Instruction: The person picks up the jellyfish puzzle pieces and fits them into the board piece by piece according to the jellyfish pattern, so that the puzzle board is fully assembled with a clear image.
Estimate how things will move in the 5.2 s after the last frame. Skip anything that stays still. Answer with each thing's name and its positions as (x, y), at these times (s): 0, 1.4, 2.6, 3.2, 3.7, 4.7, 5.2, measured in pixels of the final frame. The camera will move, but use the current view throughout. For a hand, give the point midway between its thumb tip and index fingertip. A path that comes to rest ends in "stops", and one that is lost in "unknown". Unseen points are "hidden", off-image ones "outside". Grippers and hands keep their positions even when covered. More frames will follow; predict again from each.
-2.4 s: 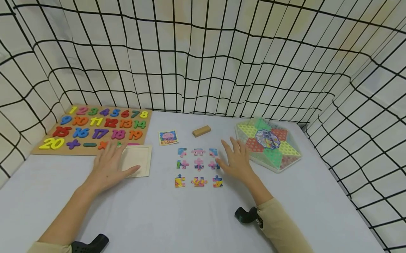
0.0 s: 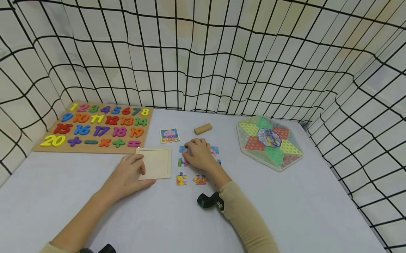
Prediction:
square wooden puzzle board: (153, 164) (153, 173) stops
blue and pink corner puzzle piece: (183, 150) (183, 149) (171, 152) (149, 156) (142, 161) (139, 165) (139, 165)
left hand: (142, 178) (144, 187) (128, 163) stops
right hand: (177, 149) (177, 148) (166, 148) (146, 153) (139, 157) (136, 161) (137, 161)

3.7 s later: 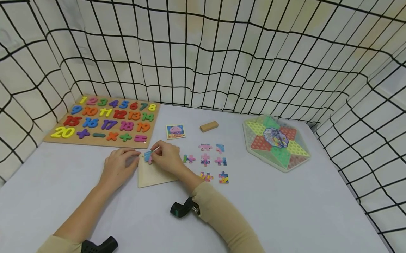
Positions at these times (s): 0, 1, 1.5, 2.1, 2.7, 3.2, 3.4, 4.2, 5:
right hand: (145, 152) (143, 156) (143, 156) (142, 160) (142, 160) (151, 155) (157, 153) (184, 141) (198, 146)

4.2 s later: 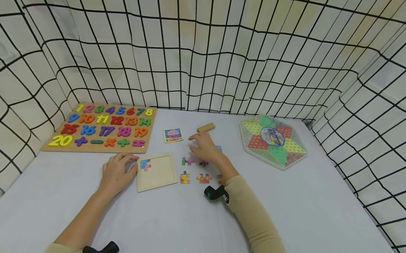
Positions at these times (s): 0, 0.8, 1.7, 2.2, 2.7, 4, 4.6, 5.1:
pink puzzle piece with jellyfish eyes: hidden (203, 149) (202, 149) (201, 148) (194, 146) (161, 158) (154, 162) (153, 163)
right hand: (182, 143) (196, 147) (196, 147) (195, 144) (189, 143) (157, 154) (150, 157) (149, 156)

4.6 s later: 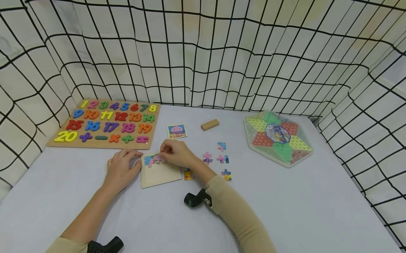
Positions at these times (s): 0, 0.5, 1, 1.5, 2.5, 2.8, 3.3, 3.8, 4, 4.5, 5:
right hand: (153, 153) (153, 153) (155, 151) (156, 151) (161, 149) (172, 146) (190, 141) (206, 141) (210, 143) (215, 145) (215, 146)

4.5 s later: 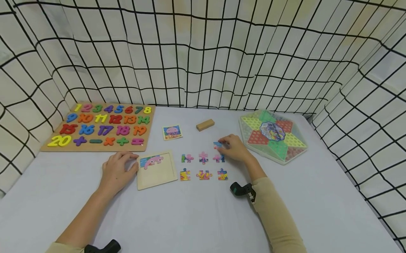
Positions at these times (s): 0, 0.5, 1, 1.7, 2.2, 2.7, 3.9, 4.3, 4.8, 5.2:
blue and pink corner puzzle piece: (218, 145) (218, 145) (215, 145) (204, 146) (192, 149) (178, 151) (163, 156) stops
right hand: (211, 145) (210, 146) (209, 144) (198, 144) (187, 145) (173, 148) (159, 152) stops

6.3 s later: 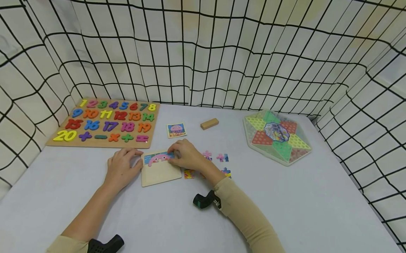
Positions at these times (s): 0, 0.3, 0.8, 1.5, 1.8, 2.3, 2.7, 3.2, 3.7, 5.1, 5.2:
green and pink edge puzzle piece: (190, 157) (190, 157) (190, 157) (190, 157) (192, 156) (191, 155) (191, 155) (189, 157) (186, 157) (159, 160) (157, 161)
right hand: (161, 157) (161, 157) (165, 155) (181, 154) (184, 155) (184, 155) (184, 155) (184, 153) (180, 152) (156, 155) (154, 156)

